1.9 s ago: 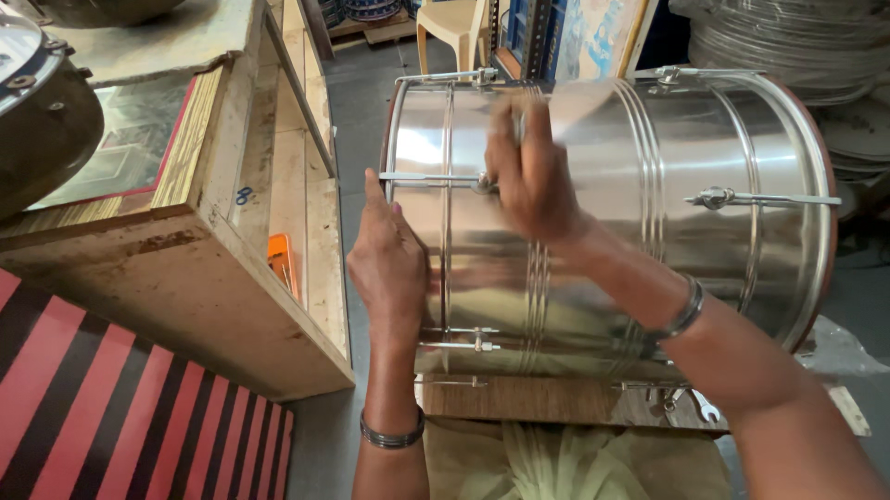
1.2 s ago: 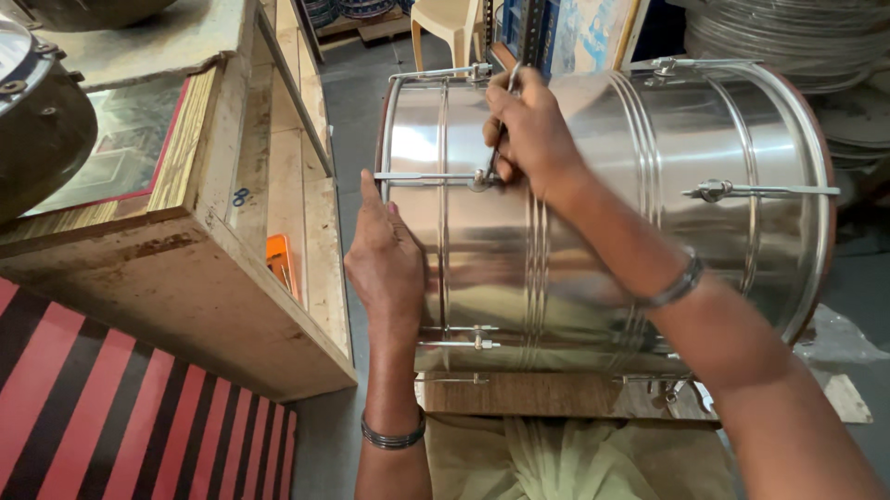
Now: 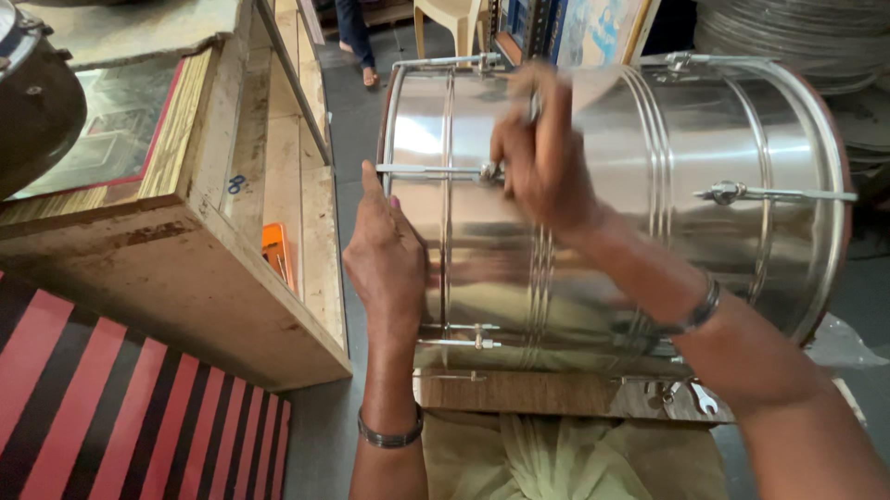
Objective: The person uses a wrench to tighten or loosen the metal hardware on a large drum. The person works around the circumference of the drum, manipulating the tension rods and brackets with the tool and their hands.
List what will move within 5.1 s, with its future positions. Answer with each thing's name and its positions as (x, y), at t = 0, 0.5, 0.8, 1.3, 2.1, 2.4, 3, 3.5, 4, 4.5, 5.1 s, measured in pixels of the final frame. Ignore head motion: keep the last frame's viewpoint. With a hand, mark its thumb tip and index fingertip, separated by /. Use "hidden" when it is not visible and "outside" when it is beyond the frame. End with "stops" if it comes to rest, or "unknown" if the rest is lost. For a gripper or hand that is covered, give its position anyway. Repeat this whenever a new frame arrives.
small steel wrench: (526, 122) (536, 137) (518, 120) (584, 264) (569, 274) (558, 281) (554, 168) (531, 119) (525, 150) (531, 153) (524, 137)
large shiny steel drum: (609, 219) (606, 218) (615, 222) (611, 232) (617, 234) (620, 234) (615, 237) (619, 233) (617, 227) (612, 229) (606, 228)
right hand: (490, 126)/(504, 112) (531, 107)/(543, 85) (509, 77)/(514, 57) (589, 252)/(583, 227) (560, 264)/(585, 216) (548, 278)/(556, 241) (545, 166)/(569, 133) (524, 87)/(533, 60) (511, 141)/(521, 124) (524, 126)/(532, 106) (523, 106)/(531, 88)

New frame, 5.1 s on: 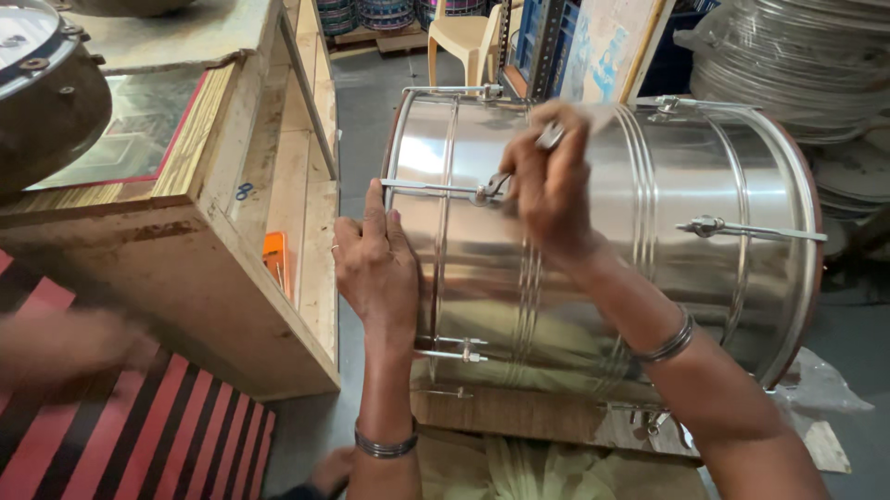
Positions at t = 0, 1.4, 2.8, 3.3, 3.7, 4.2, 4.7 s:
small steel wrench: (523, 161) (520, 161) (524, 201) (532, 207) stops
left hand: (394, 216)/(372, 183) (402, 216)/(371, 182) (396, 248)/(367, 209) stops
right hand: (523, 133)/(532, 118) (512, 145)/(524, 113) (513, 196)/(531, 155) (525, 206)/(549, 171) stops

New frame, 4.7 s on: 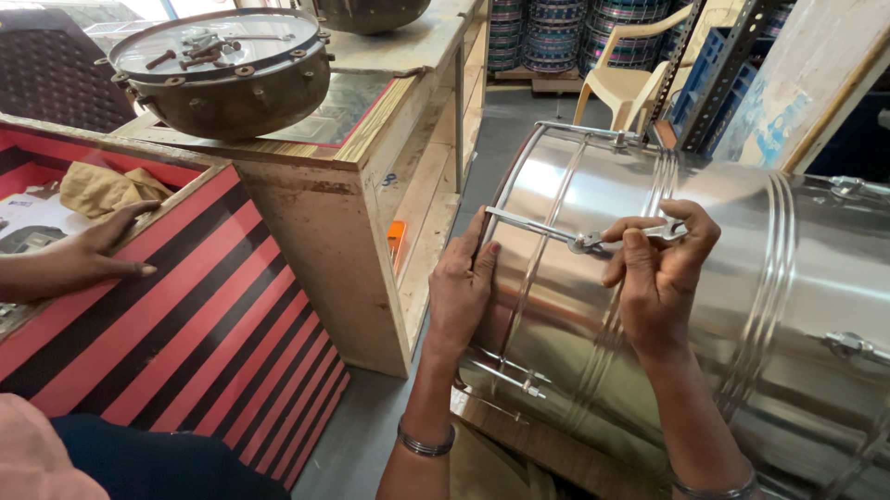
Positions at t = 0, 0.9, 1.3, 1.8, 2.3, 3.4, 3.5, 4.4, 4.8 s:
small steel wrench: (637, 236) (651, 209) (654, 211) (645, 210) (651, 221) (624, 212) (607, 215) (619, 179) (623, 178)
large shiny steel drum: (695, 311) (695, 306) (699, 310) (701, 312) (691, 301) (686, 289) stops
left hand: (496, 244)/(482, 208) (506, 216)/(495, 181) (509, 214)/(498, 180) (511, 188)/(499, 169) (512, 195)/(492, 190) (507, 204)/(493, 188) stops
right hand: (631, 230)/(660, 208) (658, 195)/(683, 189) (660, 199)/(687, 187) (657, 198)/(683, 175) (651, 207)/(673, 187) (603, 194)/(620, 185) (601, 207)/(610, 198) (621, 153)/(627, 138) (620, 149)/(628, 136)

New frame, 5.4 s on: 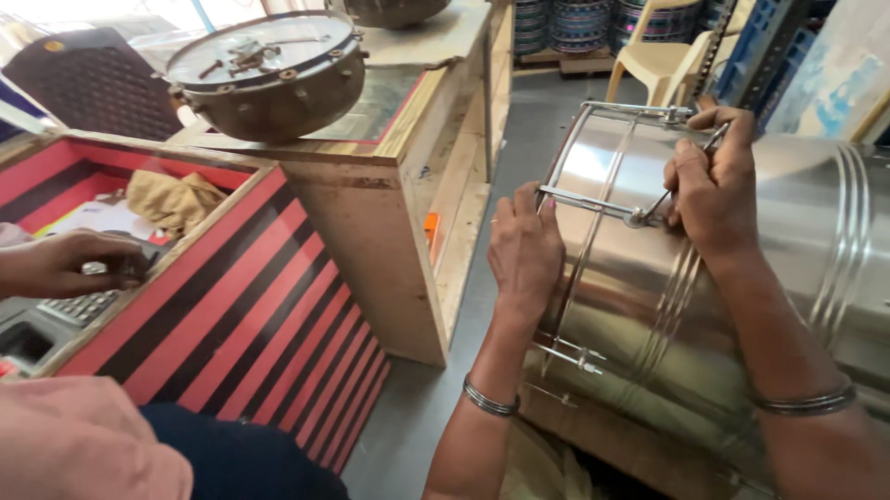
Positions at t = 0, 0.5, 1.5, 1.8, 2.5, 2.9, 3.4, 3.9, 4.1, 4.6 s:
small steel wrench: (686, 172) (692, 176) (649, 174) (657, 172) (677, 169) (695, 177) (724, 202) (700, 224) (669, 234) (682, 216)
large shiny steel drum: (765, 299) (773, 308) (650, 256) (655, 259) (699, 254) (778, 288) (788, 293) (781, 282) (780, 281) (769, 273)
left hand: (549, 203)/(535, 185) (554, 200)/(537, 183) (548, 198)/(530, 201) (550, 199)/(533, 205) (541, 195)/(527, 202) (547, 194)/(538, 192) (564, 202)/(555, 198) stops
right hand: (682, 141)/(695, 125) (692, 148)/(714, 129) (665, 129)/(643, 146) (683, 134)/(675, 128) (661, 148)/(668, 152) (709, 148)/(727, 132) (723, 190)/(745, 175) (690, 222)/(705, 210) (652, 236)/(658, 234) (673, 213)/(686, 202)

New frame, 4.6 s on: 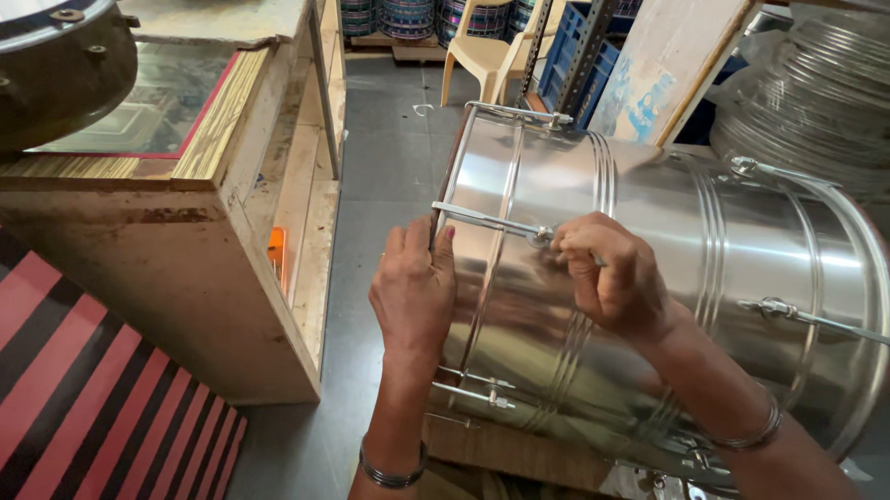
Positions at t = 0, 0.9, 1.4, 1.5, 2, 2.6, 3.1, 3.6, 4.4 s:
small steel wrench: (576, 250) (585, 209) (600, 216) (586, 229) (571, 228) (580, 180) (579, 197) (619, 173) outside
large shiny steel drum: (654, 299) (648, 295) (651, 295) (651, 295) (649, 287) (654, 302) (647, 288) (650, 293) (620, 290)
left hand: (449, 230)/(432, 223) (449, 226)/(432, 217) (447, 227)/(432, 219) (445, 230)/(431, 220) (444, 232)/(429, 222) (447, 224)/(432, 221) (445, 223)/(431, 217) (445, 220)/(430, 216) (423, 264)/(413, 241)
right hand: (564, 245)/(580, 236) (577, 187)/(591, 170) (571, 217)/(607, 190) (570, 217)/(588, 198) (560, 223)/(574, 208) (593, 140)/(600, 120) (568, 184)/(581, 175) (631, 143)/(645, 134) outside

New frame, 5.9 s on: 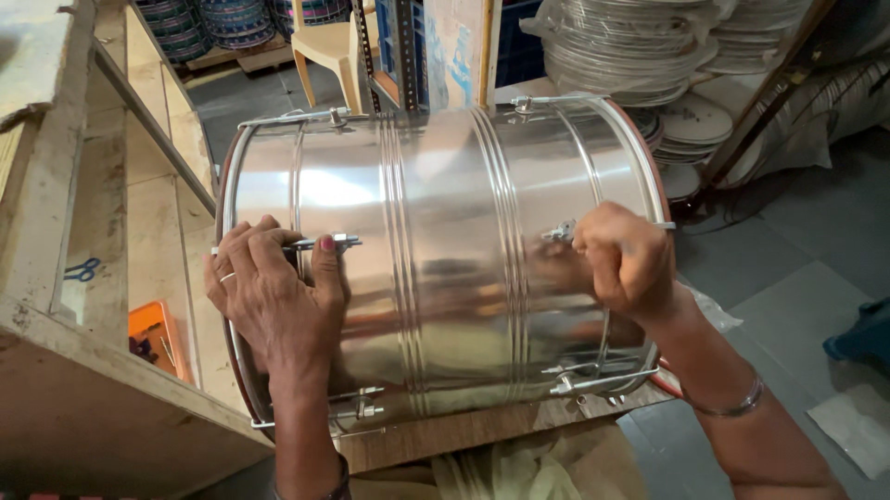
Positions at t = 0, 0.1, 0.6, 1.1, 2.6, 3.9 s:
small steel wrench: (598, 239) (601, 198) (621, 212) (566, 183) (570, 185) (595, 257)
left hand: (328, 242)/(289, 237) (326, 240)/(290, 240) (325, 239)/(289, 235) (323, 241)/(291, 244) (321, 244)/(288, 247) (320, 253)/(289, 262)
right hand: (587, 227)/(585, 235) (592, 190)/(593, 178) (620, 191)/(636, 175) (554, 156)/(546, 136) (561, 154)/(558, 129) (580, 241)/(594, 230)

